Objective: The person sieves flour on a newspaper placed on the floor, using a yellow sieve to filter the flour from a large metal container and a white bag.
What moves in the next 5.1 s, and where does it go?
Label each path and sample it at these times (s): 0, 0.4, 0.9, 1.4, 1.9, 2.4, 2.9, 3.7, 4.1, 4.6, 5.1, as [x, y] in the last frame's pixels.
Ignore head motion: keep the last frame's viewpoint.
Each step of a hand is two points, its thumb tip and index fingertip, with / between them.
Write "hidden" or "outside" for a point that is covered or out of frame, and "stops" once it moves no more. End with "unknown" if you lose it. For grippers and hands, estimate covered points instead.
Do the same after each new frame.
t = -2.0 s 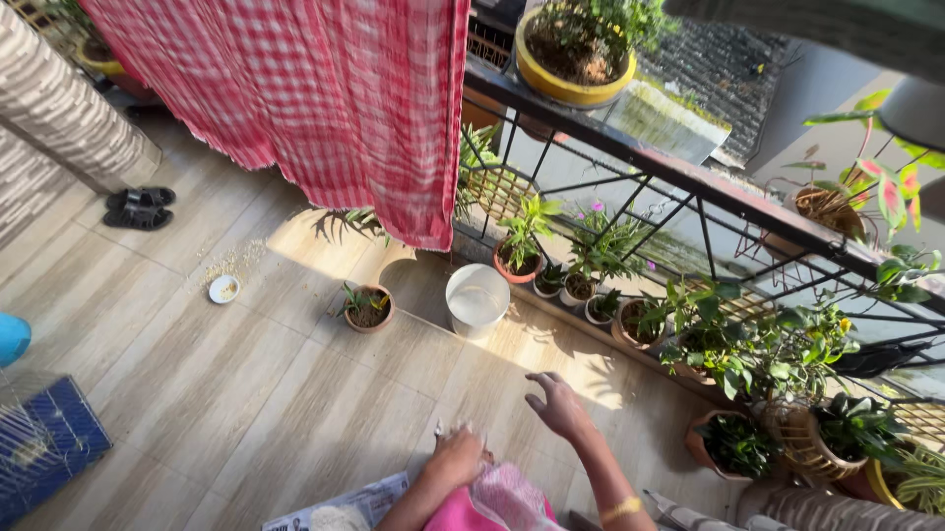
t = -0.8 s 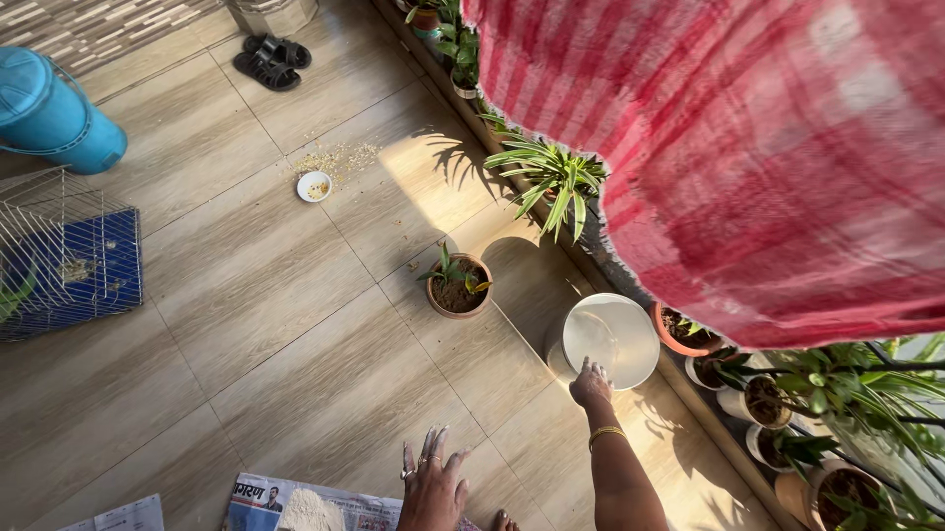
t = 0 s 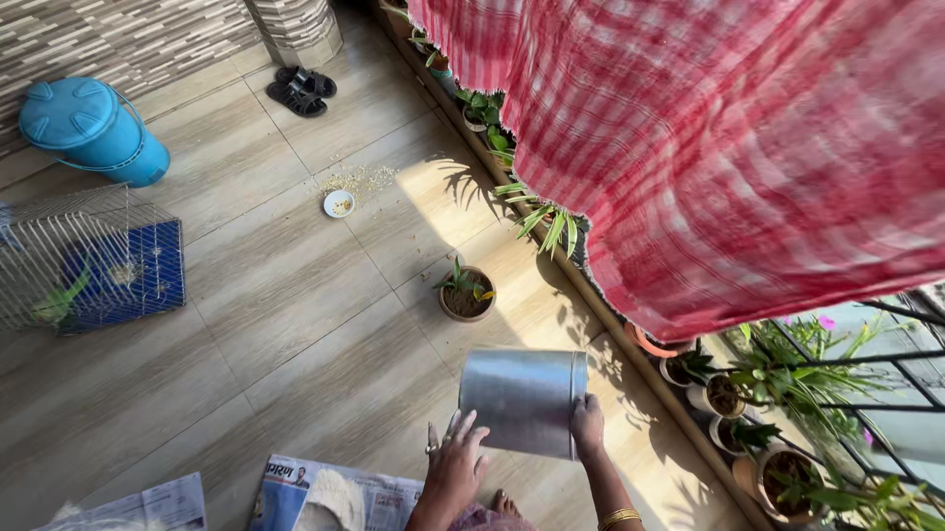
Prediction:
large metal container: [523, 403] [536, 384] [633, 412] [715, 428] [805, 464] [793, 444] [807, 475] outside [767, 488] [648, 483] [606, 453]
left hand: [484, 460]/[484, 431] [545, 527]/[549, 473] outside outside/[586, 485] outside outside outside outside outside/[809, 499] outside outside
right hand: [579, 390]/[572, 397] [638, 441]/[628, 447] outside/[770, 530] outside outside outside outside outside outside outside outside

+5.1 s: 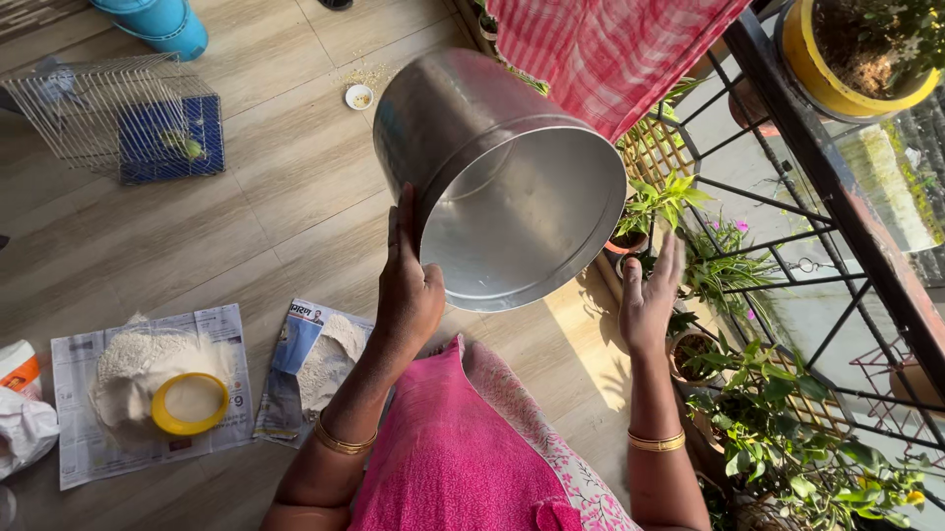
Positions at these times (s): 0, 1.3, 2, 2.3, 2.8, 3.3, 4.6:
large metal container: [498, 183] [503, 166] [461, 164] [460, 198] [435, 209] [485, 194] [485, 240]
left hand: [424, 268]/[401, 191] [348, 229]/[328, 200] [412, 272]/[350, 207] [427, 285]/[372, 233] [400, 283]/[355, 232] [433, 284]/[394, 225] [426, 287]/[401, 233]
right hand: [626, 263]/[669, 232] [560, 263]/[553, 252] [556, 205]/[572, 182] [485, 143]/[463, 137] [464, 190]/[434, 177] [420, 198]/[423, 171] [431, 244]/[445, 208]

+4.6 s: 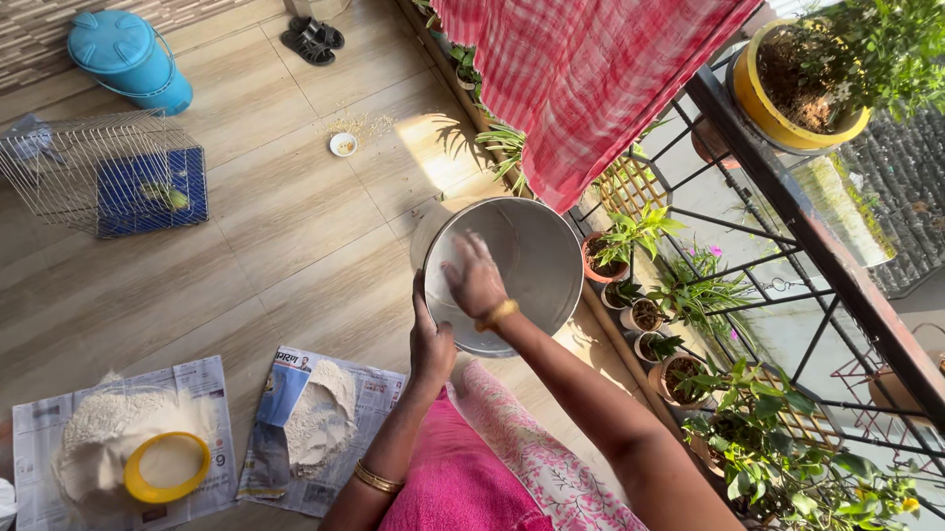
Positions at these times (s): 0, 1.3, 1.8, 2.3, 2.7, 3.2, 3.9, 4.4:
large metal container: [498, 276] [670, 262] [698, 268] [835, 218] [865, 280] [877, 293] [655, 248] [607, 270]
left hand: [441, 324]/[415, 271] [448, 230]/[444, 215] [583, 233]/[600, 226] [548, 246]/[554, 248] [520, 254]/[524, 256] [525, 252]/[533, 263] [551, 247]/[531, 222] [558, 313]/[515, 261]
right hand: [442, 281]/[454, 245] [756, 350]/[737, 326] [725, 352]/[711, 330] [830, 327]/[817, 297] [882, 361]/[883, 331] [899, 380]/[897, 346] [692, 315]/[695, 322] [564, 350]/[569, 346]

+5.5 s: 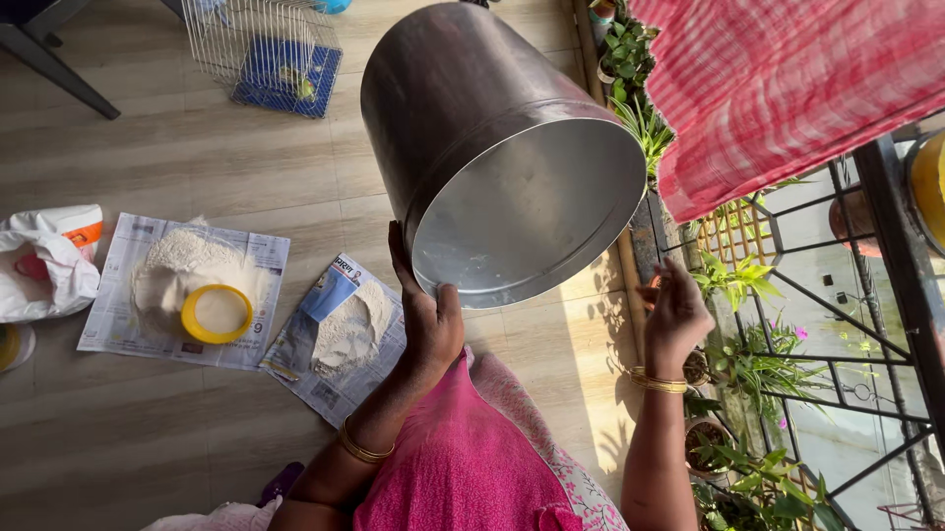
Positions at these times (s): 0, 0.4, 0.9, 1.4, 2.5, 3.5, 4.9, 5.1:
large metal container: [502, 156] [456, 141] [438, 183] [388, 231] [365, 326] [320, 323] outside outside
left hand: [442, 287]/[390, 229] [416, 289]/[357, 236] [387, 286]/[321, 234] [368, 318]/[299, 291] [333, 478]/[320, 466] [476, 467]/[479, 462] outside outside
right hand: [664, 271]/[669, 250] [673, 250]/[673, 204] [526, 223]/[524, 206] [463, 261]/[457, 270] [452, 319]/[451, 332] [411, 317]/[413, 330] outside/[4, 459] outside

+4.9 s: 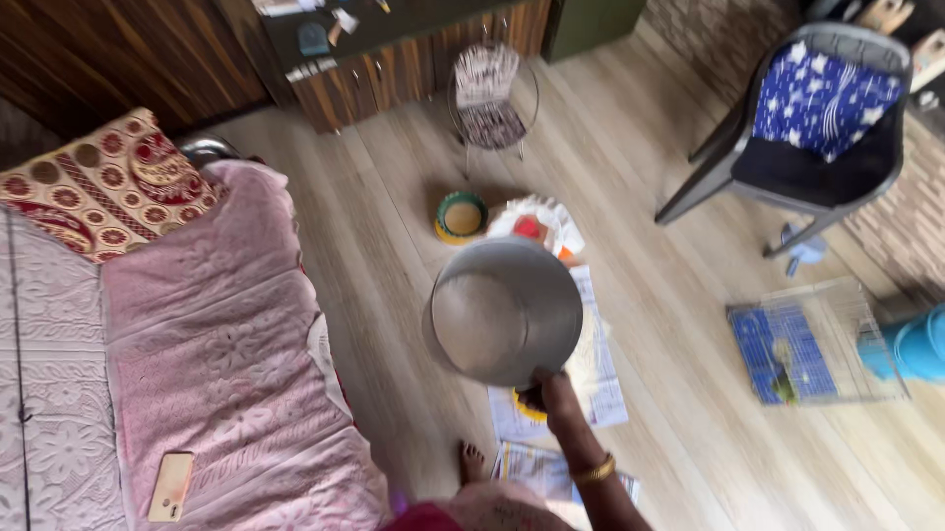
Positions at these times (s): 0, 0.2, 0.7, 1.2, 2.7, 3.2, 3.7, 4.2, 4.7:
large metal container: [505, 313] [509, 275] [514, 218] [549, 176] [564, 234] [563, 268] [591, 314] [640, 338] [644, 344]
left hand: [382, 523]/[378, 519] [361, 455]/[355, 452] [417, 211]/[421, 202] [472, 132]/[480, 132] [529, 101]/[531, 110] [533, 152]/[532, 159] [565, 221]/[564, 225] [571, 255]/[571, 259] [554, 267]/[556, 271]
right hand: [538, 369]/[527, 384] [534, 333]/[520, 340] [508, 266]/[497, 268] [522, 206]/[516, 205] [509, 219]/[509, 217] [518, 256]/[516, 251] [556, 304]/[555, 300] [604, 332]/[602, 330] [615, 344]/[612, 342]

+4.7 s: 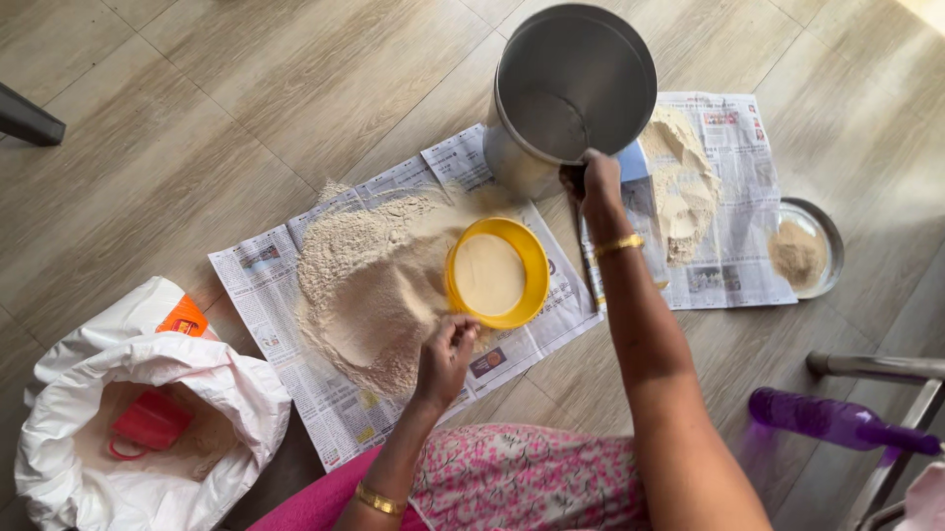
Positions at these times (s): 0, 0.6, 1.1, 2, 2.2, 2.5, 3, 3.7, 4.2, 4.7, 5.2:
large metal container: [570, 97] [572, 79] [552, 89] [547, 98] stops
yellow sieve: [498, 273] [498, 273] [498, 273] [498, 273] [498, 273] [498, 273] [488, 289] [488, 269] [496, 247] [473, 251] [468, 243]
left hand: [470, 331]/[474, 322] [412, 369]/[414, 356] [426, 371]/[427, 360] [568, 319]/[596, 297] [606, 329]/[611, 311] [633, 339]/[624, 327] [395, 366]/[401, 359] [377, 375]/[389, 369] [382, 371]/[385, 363] [372, 381]/[379, 383] [361, 385]/[359, 376]
right hand: [585, 156]/[579, 162] [579, 132]/[564, 136] [575, 109]/[569, 124] [525, 139]/[489, 135] [564, 132]/[526, 120] [517, 204]/[508, 199] [537, 293]/[548, 275] [536, 279]/[537, 266] [540, 254]/[549, 221] [511, 257]/[512, 222] [510, 255]/[509, 213]

